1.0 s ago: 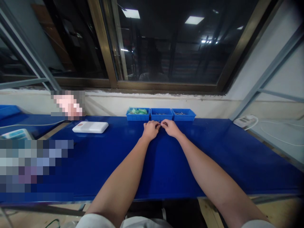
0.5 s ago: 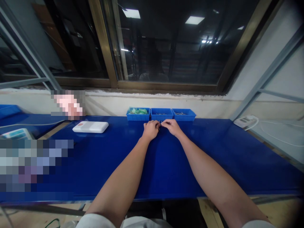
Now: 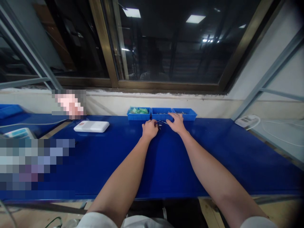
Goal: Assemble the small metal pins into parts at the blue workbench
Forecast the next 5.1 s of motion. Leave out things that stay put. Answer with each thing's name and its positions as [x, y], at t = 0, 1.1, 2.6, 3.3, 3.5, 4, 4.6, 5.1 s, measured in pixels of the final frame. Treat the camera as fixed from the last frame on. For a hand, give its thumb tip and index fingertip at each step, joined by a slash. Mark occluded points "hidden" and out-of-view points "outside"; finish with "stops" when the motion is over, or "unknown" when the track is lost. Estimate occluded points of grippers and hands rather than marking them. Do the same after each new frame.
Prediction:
small metal pin: hidden hidden [161, 125] [161, 124] [161, 123] [164, 120] [175, 111] hidden
right hand: [167, 120]/[167, 114] [167, 121]/[166, 119] [161, 126]/[161, 126] [162, 125]/[161, 125] [162, 124]/[161, 124] [167, 119]/[166, 120] [175, 117]/[176, 112] [174, 119]/[177, 112]

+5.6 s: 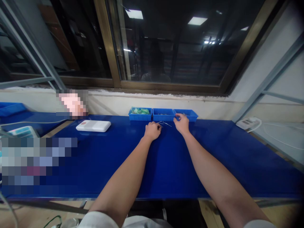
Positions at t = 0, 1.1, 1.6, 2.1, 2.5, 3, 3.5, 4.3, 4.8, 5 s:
small metal pin: hidden hidden [162, 127] [162, 127] [162, 125] [162, 123] [167, 117] hidden hidden hidden
right hand: [174, 118]/[174, 115] [165, 129]/[162, 129] [163, 129]/[162, 128] [163, 129]/[162, 129] [164, 126]/[163, 126] [164, 124]/[163, 123] [168, 121]/[167, 117] [167, 122]/[169, 113] [167, 122]/[168, 115] [165, 125]/[164, 122]

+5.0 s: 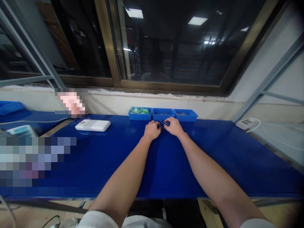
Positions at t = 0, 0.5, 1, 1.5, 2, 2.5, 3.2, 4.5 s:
right hand: [165, 125]/[164, 122] [164, 126]/[164, 123] [165, 126]/[164, 126] [166, 124]/[162, 122] [163, 122]/[162, 121] [165, 120]/[165, 123] [167, 119]/[166, 123] [175, 119]/[177, 113]

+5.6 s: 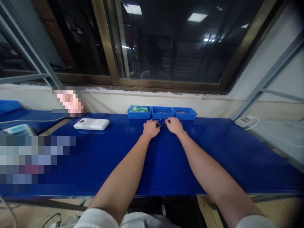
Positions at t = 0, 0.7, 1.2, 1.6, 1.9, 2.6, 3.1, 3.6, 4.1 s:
left hand: [159, 127]/[158, 124] [160, 124]/[158, 122] [159, 121]/[160, 124] [159, 122]/[161, 123] [160, 122]/[162, 120] [157, 123]/[157, 120] [159, 124]/[158, 122] [161, 126]/[159, 122] [162, 128]/[160, 123]
right hand: [166, 121]/[166, 123] [166, 122]/[165, 123] [161, 122]/[161, 123] [161, 123]/[162, 122] [164, 120]/[164, 121] [170, 118]/[171, 113] [167, 122]/[169, 112] [164, 124]/[162, 121] [164, 124]/[163, 125]

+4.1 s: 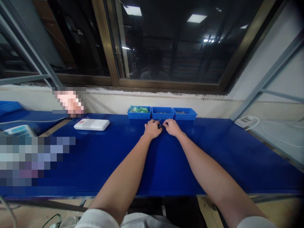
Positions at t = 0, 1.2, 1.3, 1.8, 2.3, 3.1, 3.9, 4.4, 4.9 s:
small metal pin: [163, 125] [162, 122] [163, 122] [164, 122] [167, 120] hidden hidden hidden hidden
left hand: [162, 128]/[160, 124] [160, 125]/[162, 127] [161, 125]/[163, 126] [161, 126]/[164, 126] [160, 122]/[161, 117] [163, 127]/[158, 119] [163, 126]/[161, 124] stops
right hand: [164, 124]/[163, 125] [163, 122]/[163, 124] [163, 122]/[163, 124] [165, 121]/[164, 123] [169, 118]/[167, 121] [178, 118]/[177, 113] [170, 120]/[171, 110] [166, 123]/[161, 118] [166, 124]/[164, 126]

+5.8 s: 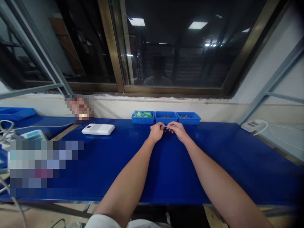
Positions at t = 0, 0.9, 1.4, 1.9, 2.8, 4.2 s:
left hand: [163, 126]/[165, 128] [157, 127]/[159, 124] [158, 130]/[160, 127] [160, 130]/[162, 129] [162, 125]/[164, 126] [158, 128]/[161, 127]
right hand: [168, 126]/[168, 127] [173, 124]/[172, 116] [167, 127]/[165, 128] [168, 130]/[166, 131] [168, 126]/[167, 126] [174, 123]/[173, 118]

